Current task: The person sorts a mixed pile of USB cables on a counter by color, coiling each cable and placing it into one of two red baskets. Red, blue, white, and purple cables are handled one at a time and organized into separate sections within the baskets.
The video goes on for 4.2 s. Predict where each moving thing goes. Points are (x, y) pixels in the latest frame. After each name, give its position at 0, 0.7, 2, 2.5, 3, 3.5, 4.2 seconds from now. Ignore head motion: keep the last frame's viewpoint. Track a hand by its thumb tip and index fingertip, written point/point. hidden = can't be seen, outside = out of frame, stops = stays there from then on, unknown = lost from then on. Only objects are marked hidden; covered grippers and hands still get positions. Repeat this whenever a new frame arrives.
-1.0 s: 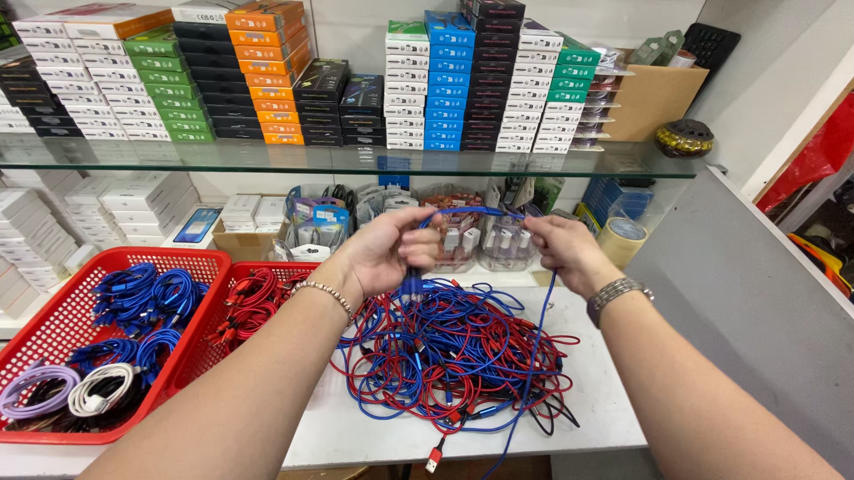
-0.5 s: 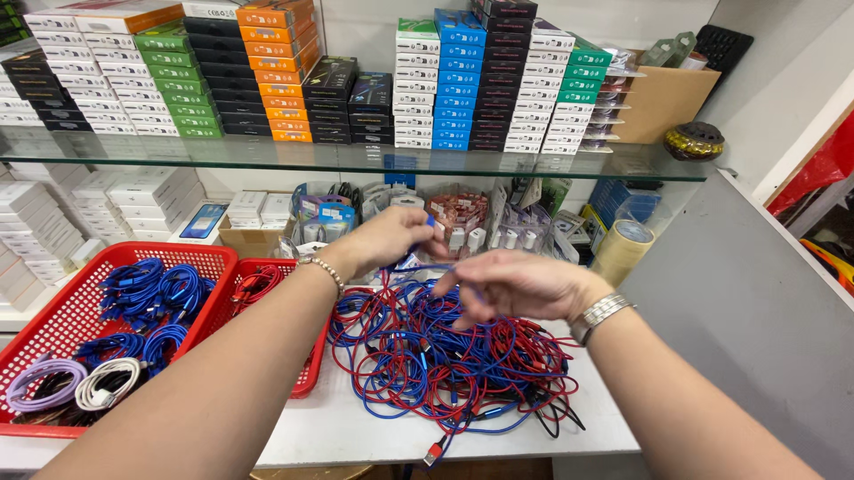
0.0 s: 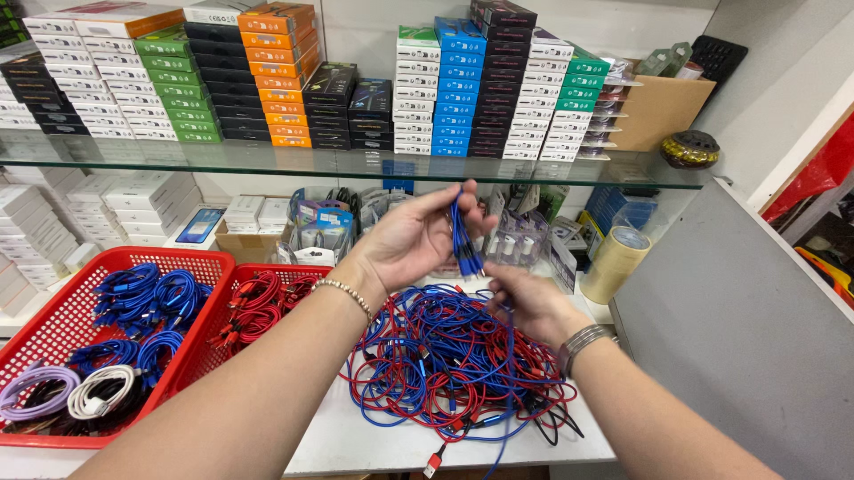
blue multi-head USB cable: (463, 240) (464, 264) (448, 237) (457, 214) (452, 269) (448, 236) (462, 252)
left hand: (448, 187)/(467, 190) (457, 232)/(467, 253) (453, 229)/(450, 237) (435, 165)/(450, 166) (463, 258)/(461, 280) (448, 198)/(459, 205) (468, 227)/(474, 252)
right hand: (486, 264)/(480, 272) (532, 223)/(525, 229) (484, 240)/(465, 255) (482, 293)/(468, 295) (512, 251)/(515, 265) (455, 272)/(448, 273) (474, 252)/(462, 240)

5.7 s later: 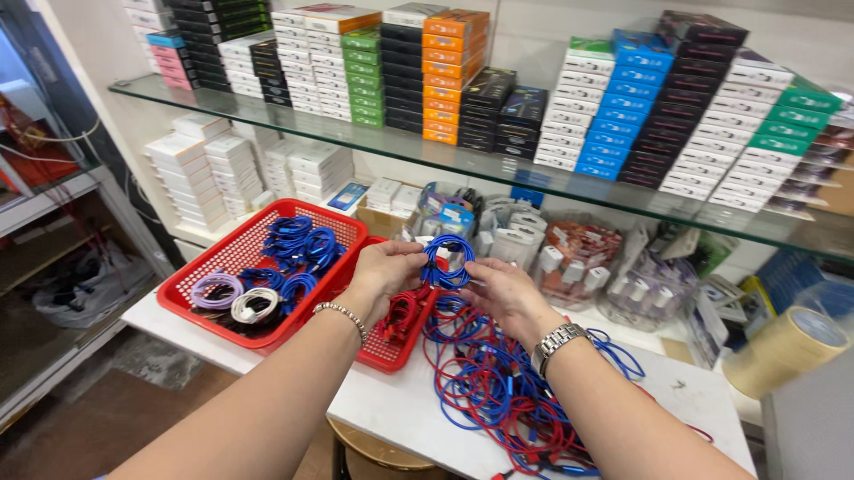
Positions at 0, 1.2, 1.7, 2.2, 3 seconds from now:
blue multi-head USB cable: (447, 261) (277, 272) (262, 270) stops
left hand: (423, 258)/(421, 251) (256, 247)/(253, 241) (344, 224)/(348, 225) (491, 276)/(492, 276) (565, 335)/(561, 345)
right hand: (470, 265)/(465, 265) (276, 256)/(282, 264) (353, 231)/(350, 238) (497, 285)/(490, 293) (622, 380)/(628, 386)

